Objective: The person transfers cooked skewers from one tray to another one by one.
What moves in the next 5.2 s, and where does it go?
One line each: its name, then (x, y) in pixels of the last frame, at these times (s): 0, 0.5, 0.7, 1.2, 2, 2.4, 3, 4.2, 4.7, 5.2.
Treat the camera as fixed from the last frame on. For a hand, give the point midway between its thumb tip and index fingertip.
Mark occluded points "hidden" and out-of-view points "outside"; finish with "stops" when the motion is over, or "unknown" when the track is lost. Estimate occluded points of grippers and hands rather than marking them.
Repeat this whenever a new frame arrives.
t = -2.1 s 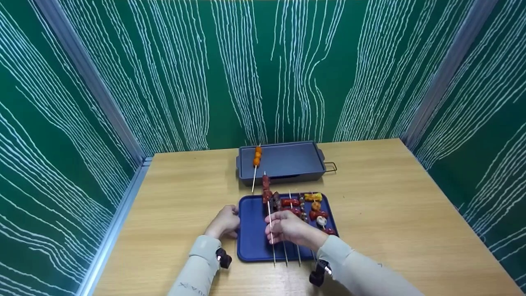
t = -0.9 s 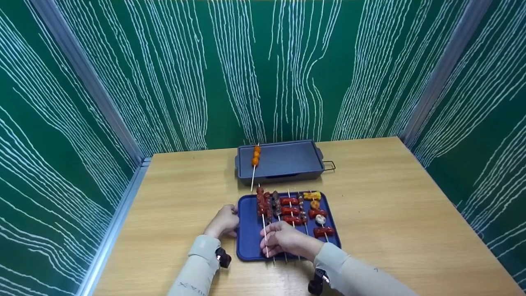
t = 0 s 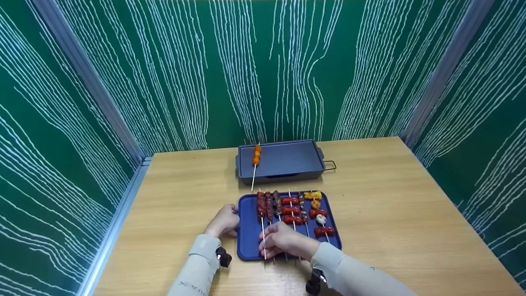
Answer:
right hand: (272, 242) (272, 244) (272, 244) (272, 243) (273, 243) (273, 230) (273, 207) (269, 179) (267, 174) (266, 173)

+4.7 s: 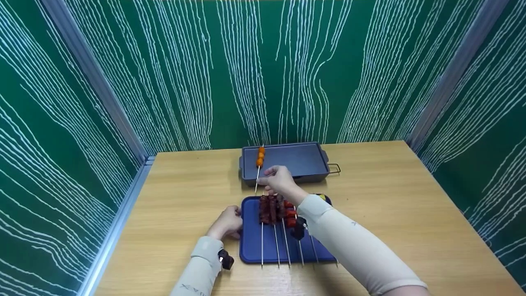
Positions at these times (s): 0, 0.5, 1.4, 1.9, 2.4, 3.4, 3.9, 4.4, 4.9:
right hand: (271, 177) (270, 175) (267, 180) (270, 179) (267, 184) (266, 186) stops

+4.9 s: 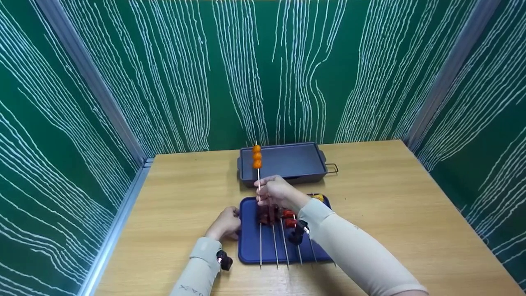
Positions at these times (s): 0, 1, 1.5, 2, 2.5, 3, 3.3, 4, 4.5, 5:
orange ball skewer: (257, 165) (258, 168) (259, 170) (259, 174) (259, 178) (258, 185) (258, 189) (255, 196) (255, 203) (252, 211)
right hand: (267, 189) (268, 194) (269, 196) (270, 200) (271, 207) (270, 214) (269, 217) (267, 226) (266, 233) (264, 242)

